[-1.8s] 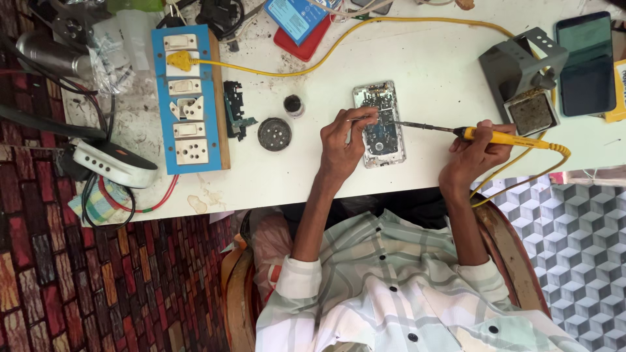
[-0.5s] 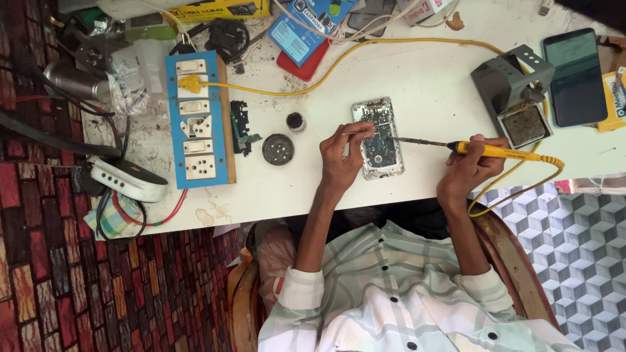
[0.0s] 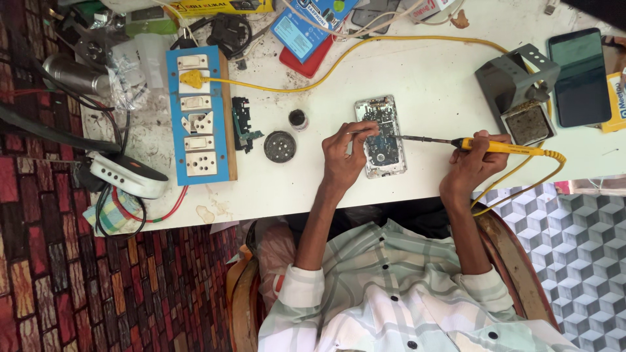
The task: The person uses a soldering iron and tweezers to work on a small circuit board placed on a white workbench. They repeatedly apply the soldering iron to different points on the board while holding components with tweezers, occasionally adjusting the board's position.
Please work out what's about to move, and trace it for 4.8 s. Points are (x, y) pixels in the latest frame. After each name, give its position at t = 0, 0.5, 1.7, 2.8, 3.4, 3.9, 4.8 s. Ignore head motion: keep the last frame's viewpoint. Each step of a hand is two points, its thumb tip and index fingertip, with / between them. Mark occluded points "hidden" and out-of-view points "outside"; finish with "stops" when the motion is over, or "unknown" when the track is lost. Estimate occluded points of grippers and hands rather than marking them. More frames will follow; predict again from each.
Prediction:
yellow soldering iron: (472, 145) (470, 144) (457, 150) (467, 138) (467, 135) stops
left hand: (364, 132)/(372, 125) (362, 132)/(372, 124) (362, 129)/(372, 119) (364, 128)/(372, 120) (366, 124)/(372, 118) (368, 120)/(374, 116) (363, 118)/(370, 117)
right hand: (484, 132)/(482, 143) (481, 132)/(479, 143) (470, 136)/(471, 147) (477, 125)/(476, 137) (473, 122)/(471, 133) (475, 118)/(469, 129) (474, 116)/(467, 131)

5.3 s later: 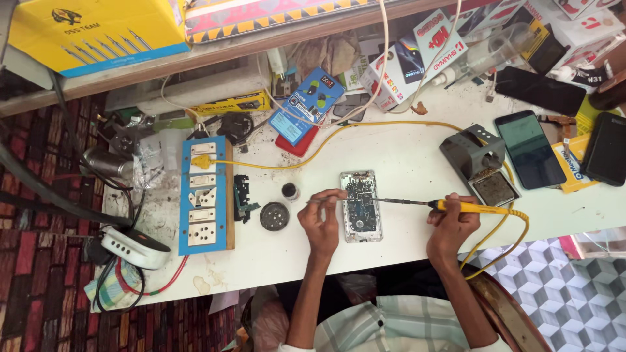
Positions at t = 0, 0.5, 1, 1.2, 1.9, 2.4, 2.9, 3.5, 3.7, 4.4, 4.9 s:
yellow soldering iron: (449, 205) (464, 208) (462, 211) (459, 209) (458, 211) (447, 210) (449, 213) (445, 211) (445, 210) (447, 210) (435, 214)
metal tweezers: (327, 199) (355, 164) (323, 199) (321, 221) (324, 223) (331, 219) (339, 235) (350, 215) (340, 210) (344, 222) (328, 217)
opened phone with circuit board: (361, 206) (362, 206) (361, 219) (354, 211) (366, 216) (366, 217) stops
left hand: (334, 195)/(338, 192) (364, 175)/(356, 155) (344, 211)/(320, 220) (341, 223)/(322, 239) (351, 230)/(321, 219) (326, 206)/(340, 209) (326, 224)/(341, 222) (346, 212)/(355, 212) (338, 207)/(347, 208) (344, 225)/(350, 220) (333, 218)/(337, 207)
right hand: (453, 195)/(451, 201) (477, 200)/(470, 209) (478, 202)/(468, 213) (471, 201)/(468, 208) (468, 199)/(466, 214) (454, 197)/(454, 209) (453, 200)/(456, 211) (449, 197)/(449, 209) (449, 196)/(450, 209) (450, 197)/(454, 208) (443, 201)/(434, 209)

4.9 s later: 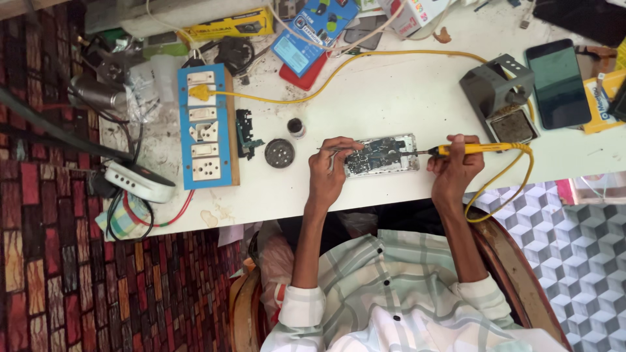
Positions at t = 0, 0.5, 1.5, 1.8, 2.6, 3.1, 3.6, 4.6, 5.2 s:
yellow soldering iron: (450, 150) (450, 154) (443, 162) (447, 162) (445, 163) (444, 162) (443, 162) (450, 164) (453, 160)
right hand: (461, 136)/(450, 145) (459, 140)/(453, 151) (449, 148)/(450, 158) (454, 149)/(454, 159) (451, 151)/(452, 159) (449, 150)/(450, 159) (449, 150)/(449, 159) (460, 151)/(458, 161) (464, 147)/(459, 156)

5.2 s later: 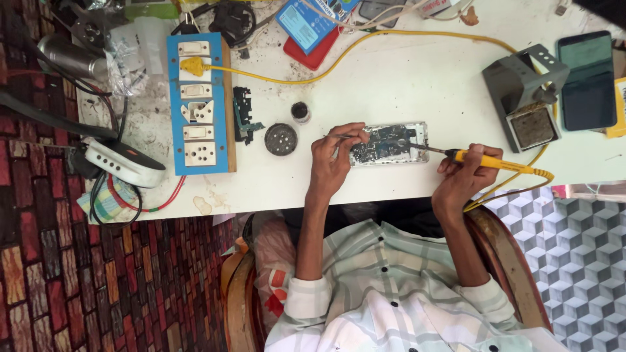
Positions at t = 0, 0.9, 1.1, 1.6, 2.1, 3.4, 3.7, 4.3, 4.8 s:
yellow soldering iron: (466, 157) (473, 151) (474, 147) (476, 142) (473, 141) (470, 141) (472, 140) (467, 139) (467, 138)
metal tweezers: (344, 137) (326, 137) (332, 128) (360, 124) (361, 130) stops
opened phone with circuit board: (388, 144) (387, 144) (392, 142) (401, 143) stops
left hand: (353, 136)/(361, 124) (336, 131)/(338, 125) (336, 123)/(337, 116) (366, 125)/(373, 121) (367, 128)/(374, 129) (365, 130)/(377, 127) stops
right hand: (480, 145)/(472, 153) (491, 139)/(479, 151) (487, 136)/(479, 149) (489, 128)/(482, 141) (484, 130)/(479, 142) (480, 127)/(474, 140) (485, 127)/(478, 140) (477, 125)/(473, 138) (478, 126)/(473, 139)

